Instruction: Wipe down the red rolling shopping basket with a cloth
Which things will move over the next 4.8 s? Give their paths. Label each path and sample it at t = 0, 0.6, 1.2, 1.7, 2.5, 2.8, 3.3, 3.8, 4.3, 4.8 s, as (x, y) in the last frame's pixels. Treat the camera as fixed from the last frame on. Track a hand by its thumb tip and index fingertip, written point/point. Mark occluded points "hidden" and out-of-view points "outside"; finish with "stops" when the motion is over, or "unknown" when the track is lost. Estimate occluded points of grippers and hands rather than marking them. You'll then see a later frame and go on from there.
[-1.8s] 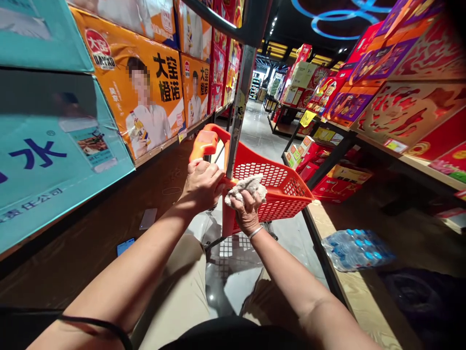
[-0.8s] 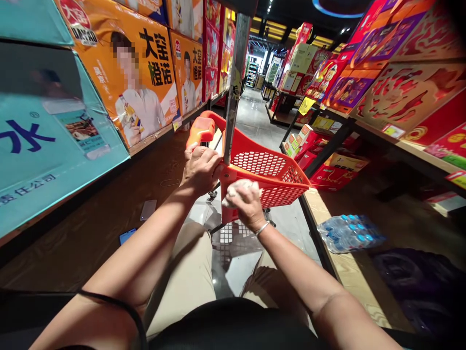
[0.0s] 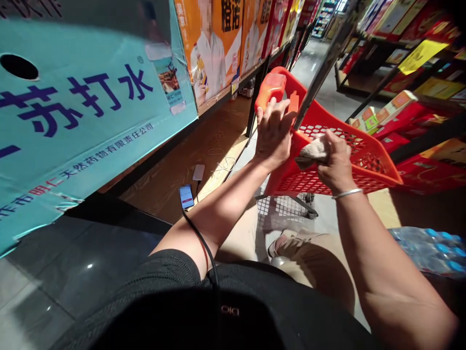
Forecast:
red rolling shopping basket: (324, 151) (308, 146) (299, 142) (304, 145) (308, 141) (301, 145) (299, 141) (300, 138) (294, 138) (291, 139)
white cloth: (313, 152) (350, 170) (335, 163) (345, 164) (303, 151) (279, 180) (345, 162) (313, 158) (323, 162) (319, 174)
left hand: (294, 133)/(294, 118) (307, 143)/(301, 139) (294, 139)/(290, 137) (299, 138)/(293, 136) (299, 137)/(294, 135) (297, 136)/(291, 136) (298, 138)/(291, 137) (303, 147)/(302, 145) (295, 139)/(288, 140) (291, 137)/(284, 137)
right hand: (318, 155)/(323, 134) (355, 178)/(353, 160) (340, 167)/(338, 153) (316, 169)/(335, 158) (283, 170)/(280, 165) (279, 189)/(270, 186) (340, 175)/(334, 168) (297, 174)/(295, 164) (311, 176)/(303, 174) (315, 183)/(307, 180)

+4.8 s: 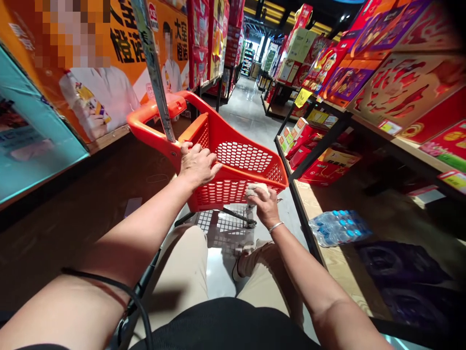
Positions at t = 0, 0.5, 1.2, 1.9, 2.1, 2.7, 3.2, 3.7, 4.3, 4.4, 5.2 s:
red rolling shopping basket: (222, 165) (226, 162) (229, 161) (232, 163) (233, 162) (232, 153) (231, 154) (226, 156) (228, 153) (230, 153) (238, 155)
white cloth: (256, 192) (280, 176) (287, 188) (284, 190) (287, 193) (267, 191) (273, 186) (251, 206) (253, 201) (271, 187) (275, 193)
left hand: (221, 164)/(216, 164) (234, 176)/(233, 168) (236, 180)/(234, 170) (242, 185)/(240, 175) (240, 182)/(239, 173) (242, 184)/(248, 173) (245, 183)/(249, 175) (244, 181)/(249, 176) (240, 181)/(249, 176) (240, 181)/(249, 176) (246, 177)/(244, 177)
right hand: (254, 200)/(248, 199) (275, 192)/(271, 183) (291, 192)/(283, 181) (282, 193)/(279, 186) (285, 195)/(282, 190) (268, 196)/(266, 186) (268, 198)/(265, 184) (250, 213)/(242, 208) (256, 213)/(256, 196) (269, 200)/(274, 183) (276, 197)/(278, 189)

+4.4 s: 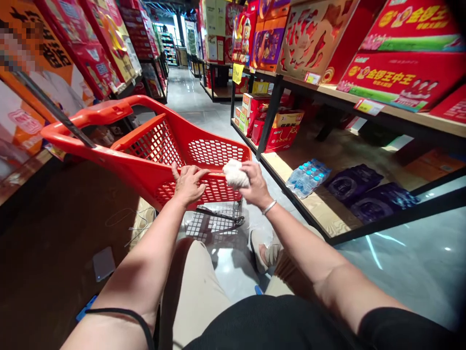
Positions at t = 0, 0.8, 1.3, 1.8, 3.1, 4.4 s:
red rolling shopping basket: (178, 158) (189, 157) (187, 160) (187, 158) (193, 164) (192, 164)
white cloth: (234, 174) (241, 177) (241, 176) (232, 185) (244, 177) (249, 194)
left hand: (204, 182)/(210, 173) (208, 176)/(207, 175) (207, 179)/(206, 179) (219, 178)/(217, 179) (215, 190)/(211, 192) (218, 188)/(212, 189)
right hand: (237, 187)/(235, 169) (242, 181)/(242, 173) (240, 179)/(244, 168) (236, 193)/(232, 180) (245, 183)/(240, 178) (246, 203)/(246, 196)

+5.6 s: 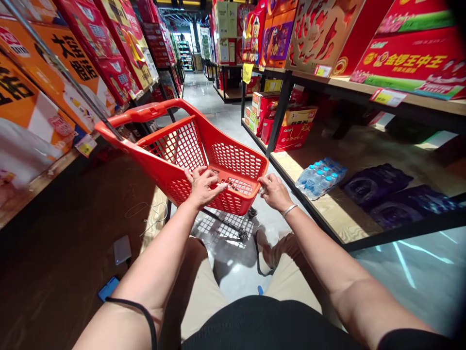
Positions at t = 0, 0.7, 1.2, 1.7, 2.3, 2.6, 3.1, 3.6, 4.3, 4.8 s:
red rolling shopping basket: (200, 163) (204, 157) (199, 156) (197, 157) (193, 156) (190, 157) (184, 158) (183, 159) (178, 159) (178, 158)
white cloth: (262, 190) (226, 186) (230, 197) (230, 202) (234, 184) (206, 191) (226, 178) (217, 180) (214, 180) (218, 202)
left hand: (225, 184)/(218, 188) (213, 189)/(213, 194) (212, 190)/(212, 193) (205, 190)/(202, 197) (199, 188)/(199, 197) (190, 187)/(198, 193) (192, 191)/(191, 197) (192, 194)/(195, 194) (193, 199)/(191, 193) (187, 200)/(191, 193)
right hand: (264, 192)/(257, 180) (226, 198)/(218, 195) (233, 198)/(227, 198) (235, 201)/(230, 200) (233, 192)/(231, 180) (211, 194)/(207, 185) (228, 183)/(221, 174) (222, 187)/(214, 179) (221, 189)/(212, 171) (220, 203)/(218, 197)

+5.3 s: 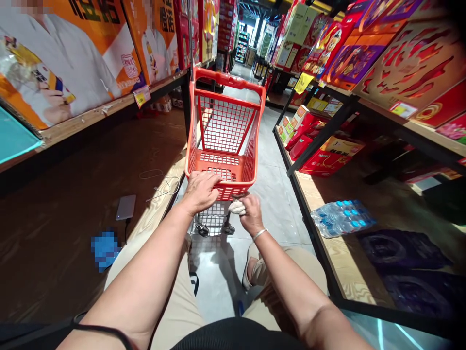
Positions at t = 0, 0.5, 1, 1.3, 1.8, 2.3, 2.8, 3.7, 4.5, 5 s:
red rolling shopping basket: (224, 144) (222, 143) (218, 148) (220, 147) (227, 149) (235, 151) (241, 154) (237, 153) (234, 153) (233, 154)
white cloth: (237, 207) (250, 160) (246, 160) (237, 179) (256, 149) (244, 176) (236, 206) (264, 171) (271, 156) (275, 146)
left hand: (215, 189)/(222, 183) (223, 186)/(216, 187) (213, 184)/(209, 183) (216, 191)/(228, 188) (231, 191)/(225, 191) (222, 192)/(228, 193) (221, 189)/(226, 192) (224, 191)/(224, 192) (226, 191)/(221, 192) (226, 189)/(218, 193)
right hand: (242, 207)/(237, 201) (245, 167)/(248, 163) (240, 167)/(240, 160) (235, 182)/(235, 180) (252, 155)/(254, 151) (239, 184)/(240, 175) (233, 205)/(236, 204) (251, 175)/(258, 169) unknown

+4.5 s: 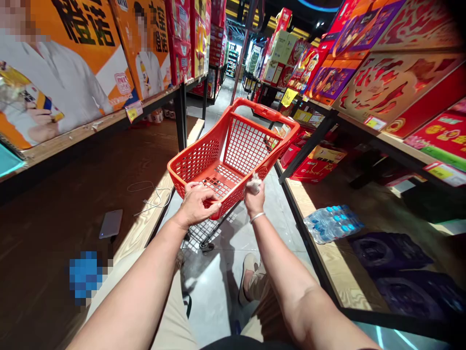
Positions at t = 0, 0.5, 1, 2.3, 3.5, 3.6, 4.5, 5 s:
red rolling shopping basket: (227, 165) (227, 166) (224, 165) (231, 165) (250, 172) (248, 173) (245, 176) (245, 179)
white cloth: (263, 167) (267, 158) (235, 177) (247, 167) (234, 198) (232, 209) (270, 188) (251, 188)
left hand: (220, 203)/(216, 205) (221, 201)/(212, 206) (213, 192)/(211, 204) (201, 193)/(206, 177) (211, 196)/(219, 182) (211, 196)/(219, 183) (211, 184)/(210, 187) (220, 196)/(224, 182)

